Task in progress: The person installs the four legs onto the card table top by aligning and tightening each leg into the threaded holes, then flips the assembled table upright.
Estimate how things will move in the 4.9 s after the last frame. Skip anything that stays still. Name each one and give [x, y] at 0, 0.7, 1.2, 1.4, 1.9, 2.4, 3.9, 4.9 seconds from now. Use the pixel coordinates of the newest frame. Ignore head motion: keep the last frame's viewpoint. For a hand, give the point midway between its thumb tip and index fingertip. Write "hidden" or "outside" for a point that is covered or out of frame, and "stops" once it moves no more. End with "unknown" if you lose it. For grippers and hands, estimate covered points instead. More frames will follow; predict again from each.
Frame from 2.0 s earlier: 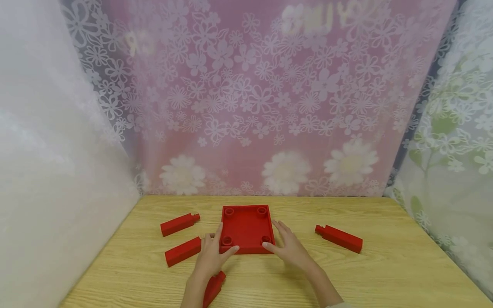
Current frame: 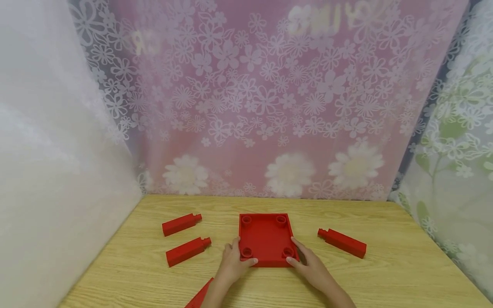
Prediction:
red square table top: [266, 240] [277, 244] [280, 247] stops
left hand: [254, 247] [264, 250] [268, 253] [269, 254] [269, 255] [269, 257] [212, 288] [210, 286]
right hand: [292, 246] [305, 251] [309, 254] [310, 256] stops

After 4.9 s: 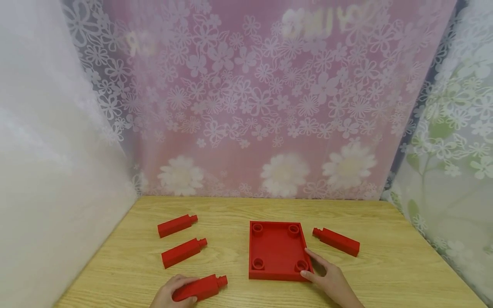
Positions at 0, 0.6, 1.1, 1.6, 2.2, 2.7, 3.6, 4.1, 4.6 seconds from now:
red table leg: [200, 288] [203, 271] [212, 255] [216, 242] [225, 225] [234, 215] [247, 212] [249, 212] [252, 212]
left hand: [206, 286] [208, 268] [216, 250] [218, 237] [226, 221] [236, 210] [252, 206] [254, 203] [258, 203]

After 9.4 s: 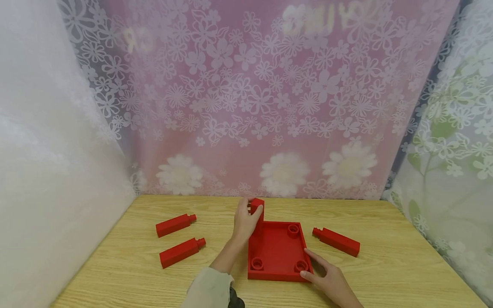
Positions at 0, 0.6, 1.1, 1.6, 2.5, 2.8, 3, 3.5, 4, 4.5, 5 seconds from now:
left hand: [265, 201] [265, 200] [265, 201] [264, 201] [264, 203] [265, 203] [265, 203] [265, 203] [264, 203] [239, 206] [203, 222]

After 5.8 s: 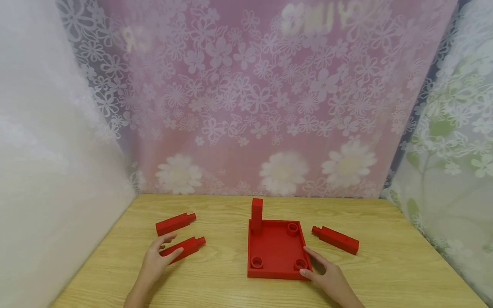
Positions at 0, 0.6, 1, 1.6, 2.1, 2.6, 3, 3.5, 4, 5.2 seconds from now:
red table leg: [183, 249] [183, 249] [183, 249] [186, 246] [191, 239] [203, 231] [216, 228] [232, 225] [246, 220] [265, 215]
left hand: [186, 241] [188, 248] [187, 248] [189, 244] [195, 237] [207, 230] [220, 227] [237, 223] [249, 219] [265, 212]

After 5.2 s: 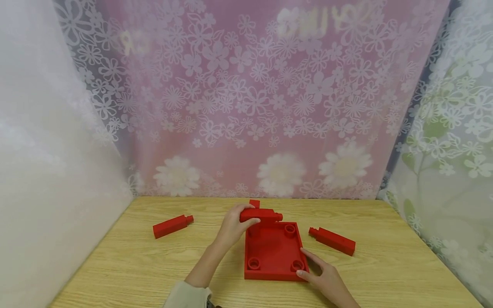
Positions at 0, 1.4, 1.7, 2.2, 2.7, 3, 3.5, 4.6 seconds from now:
red table leg: [260, 216] [276, 207] [283, 205] [288, 210] [290, 211] stops
left hand: [262, 213] [282, 199] [290, 195] [297, 201] [300, 202] [301, 202] [300, 200] [305, 199]

